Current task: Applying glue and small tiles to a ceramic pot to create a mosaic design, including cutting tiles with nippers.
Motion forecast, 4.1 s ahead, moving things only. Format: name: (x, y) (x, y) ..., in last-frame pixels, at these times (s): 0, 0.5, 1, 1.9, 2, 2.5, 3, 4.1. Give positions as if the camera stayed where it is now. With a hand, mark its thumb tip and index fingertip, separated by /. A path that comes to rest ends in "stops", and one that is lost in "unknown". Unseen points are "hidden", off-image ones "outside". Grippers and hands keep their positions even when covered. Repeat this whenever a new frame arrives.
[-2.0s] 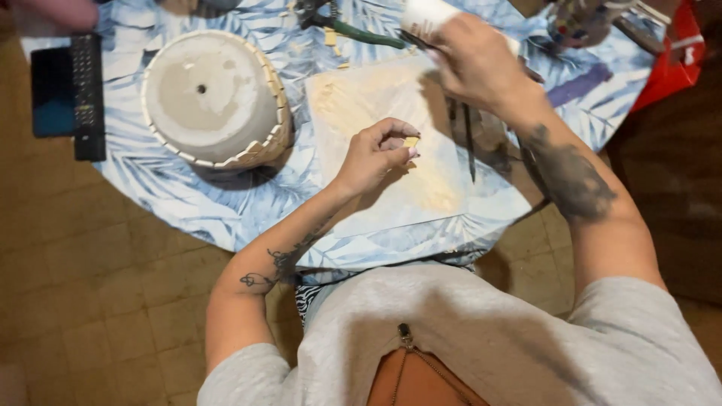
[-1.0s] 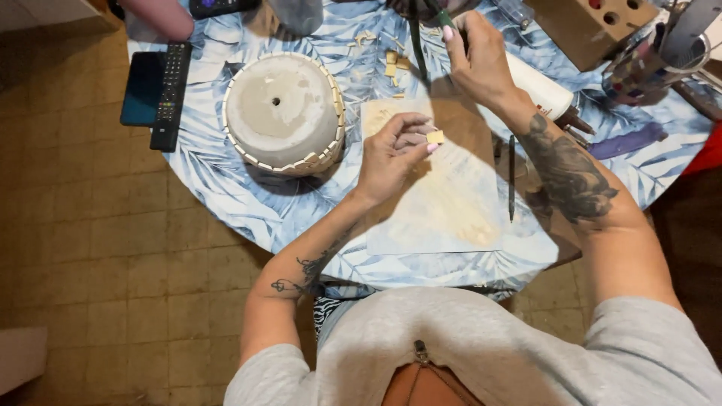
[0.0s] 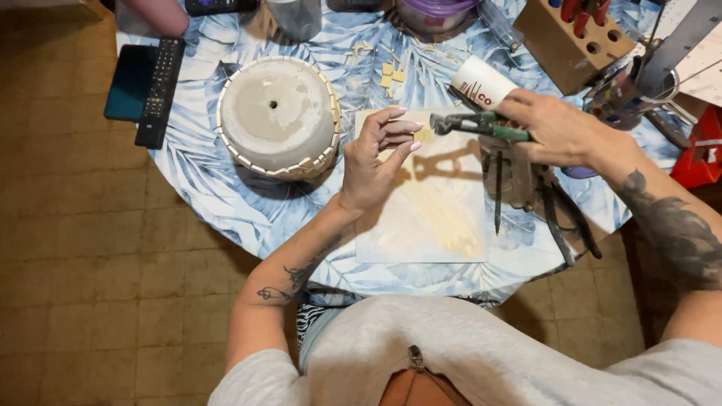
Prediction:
green-handled tile nippers: (476, 124) (477, 130) (477, 129) (477, 127) (477, 123) (476, 77) (470, 66) (453, 171)
small yellow mosaic tile: (423, 135) (430, 135) (427, 135) (429, 135) (430, 130) (428, 79) (423, 68) (410, 164)
left hand: (418, 143)/(400, 110) (425, 141)/(411, 111) (422, 143)/(410, 114) (426, 142)/(414, 113) (425, 138)/(414, 107) (424, 78)/(424, 97) (415, 70)/(421, 82) (400, 162)/(402, 176)
right hand: (520, 138)/(493, 114) (521, 143)/(492, 115) (520, 142)/(490, 114) (522, 134)/(501, 122) (523, 131)/(505, 120) (515, 82)/(516, 87) (508, 74)/(504, 71) (488, 181)/(479, 159)

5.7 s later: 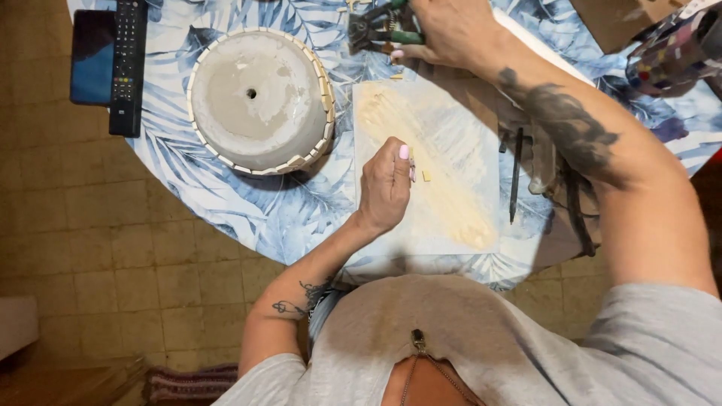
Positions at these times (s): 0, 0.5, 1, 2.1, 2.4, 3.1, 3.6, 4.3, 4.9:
small yellow mosaic tile: (411, 152) (401, 146) (402, 158) (437, 186) (438, 184) (434, 194) (452, 208) hidden hidden
left hand: (402, 151)/(408, 166) (392, 150)/(409, 163) (378, 166)/(414, 167) (432, 199)/(439, 178) (432, 194)/(438, 175) (428, 200)/(434, 182) (429, 238)/(432, 207) (424, 238)/(425, 209) (425, 240)/(426, 210)

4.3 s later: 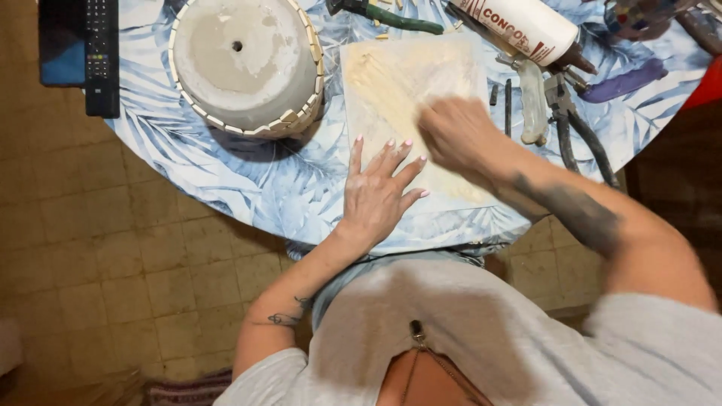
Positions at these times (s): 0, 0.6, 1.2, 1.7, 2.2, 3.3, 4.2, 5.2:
small yellow mosaic tile: hidden hidden (449, 161) (451, 159) (441, 169) (450, 183) hidden (446, 154)
left hand: (424, 192)/(422, 161) (425, 194)/(424, 162) (455, 187)/(436, 143) (447, 167)/(446, 155) (438, 188)/(433, 161) (418, 212)/(421, 185) (415, 212)/(419, 185) (449, 166)/(443, 147)
right hand: (428, 120)/(440, 137) (369, 61)/(386, 75) (456, 158)/(460, 181) (460, 157)/(468, 188) (442, 162)/(449, 182) (455, 187)/(463, 187) (392, 101)/(391, 119) (450, 154)/(437, 177)

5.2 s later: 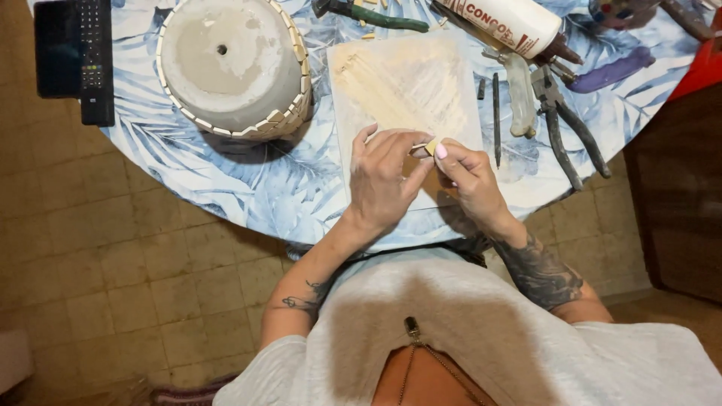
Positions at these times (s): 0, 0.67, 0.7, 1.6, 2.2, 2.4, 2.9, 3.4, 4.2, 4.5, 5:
small yellow mosaic tile: (432, 147) (441, 171) (444, 174) (452, 169) (423, 158) (415, 163) hidden hidden (443, 182) (450, 181) (461, 179)
left hand: (436, 159)/(428, 140) (413, 195)/(415, 163) (410, 199)/(413, 165) (427, 198)/(416, 161) (417, 166)/(419, 154) (414, 169)/(417, 156) (412, 195)/(410, 168) stops
right hand: (436, 146)/(425, 171) (445, 171)/(456, 179) (449, 175)/(461, 179) (459, 168)/(469, 176) (433, 150)/(443, 183) (417, 161)/(424, 180) (413, 150)/(423, 150) (441, 178)/(447, 176) (448, 184)/(456, 186) (347, 74)/(361, 82) (414, 140)/(424, 142)

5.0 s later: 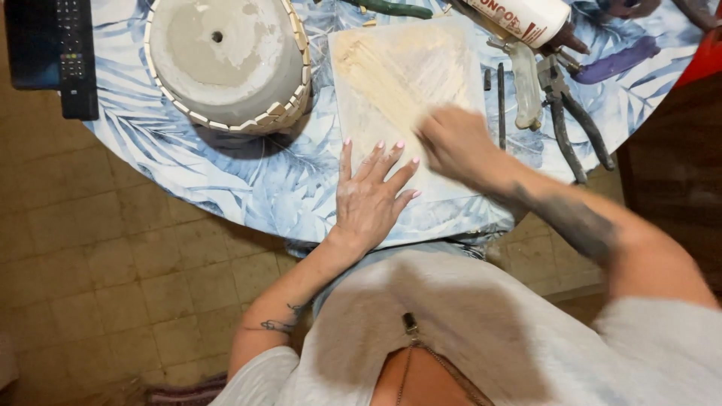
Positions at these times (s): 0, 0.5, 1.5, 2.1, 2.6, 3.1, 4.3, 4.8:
small yellow mosaic tile: (469, 174) (481, 172) (429, 130) (433, 161) (414, 140) (417, 135) (423, 140) (399, 127)
white glue bottle: (518, 12) (518, 12) (518, 12) (518, 12) outside (587, 29) (574, 42) outside
left hand: (417, 191)/(417, 164) (420, 190)/(419, 161) (426, 139)/(430, 116) (436, 174)/(435, 164) (421, 150)/(412, 136) (421, 143)/(409, 130) (427, 150)/(416, 136) (390, 137)/(406, 130)
right hand: (420, 134)/(430, 135) (491, 174)/(500, 179) (445, 138)/(426, 147) (443, 161)/(440, 164) (496, 32)/outside (546, 74)/outside (518, 94)/(634, 21) outside

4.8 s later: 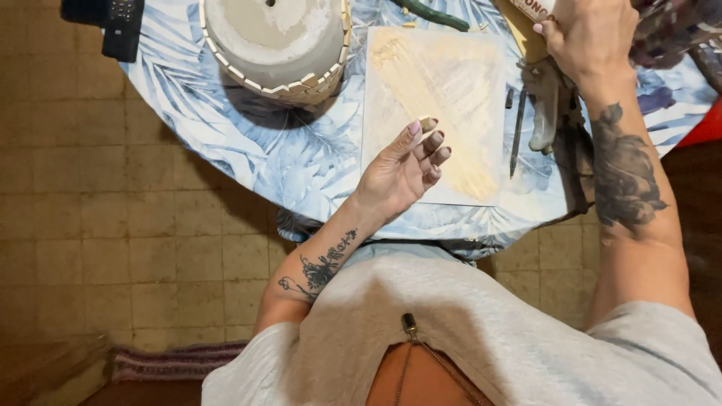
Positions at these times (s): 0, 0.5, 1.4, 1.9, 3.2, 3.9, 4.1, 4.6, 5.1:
small yellow mosaic tile: (424, 120) (405, 113) (375, 91) (319, 76) (318, 67) (316, 67) (317, 67) (318, 68) hidden
left hand: (414, 126)/(429, 125) (399, 115)/(420, 106) (383, 137)/(408, 116) (318, 104)/(265, 87) (316, 76)/(258, 56) (317, 75)/(256, 57) (317, 75)/(254, 58) (340, 96)/(233, 57) (285, 111)/(182, 5)
right hand: (545, 15)/outside (417, 124)/(415, 104) (383, 94)/(377, 76) (335, 82)/(317, 68) (325, 64)/(331, 55) (322, 63)/(330, 55) (320, 66)/(330, 55) (334, 54)/(328, 40) outside

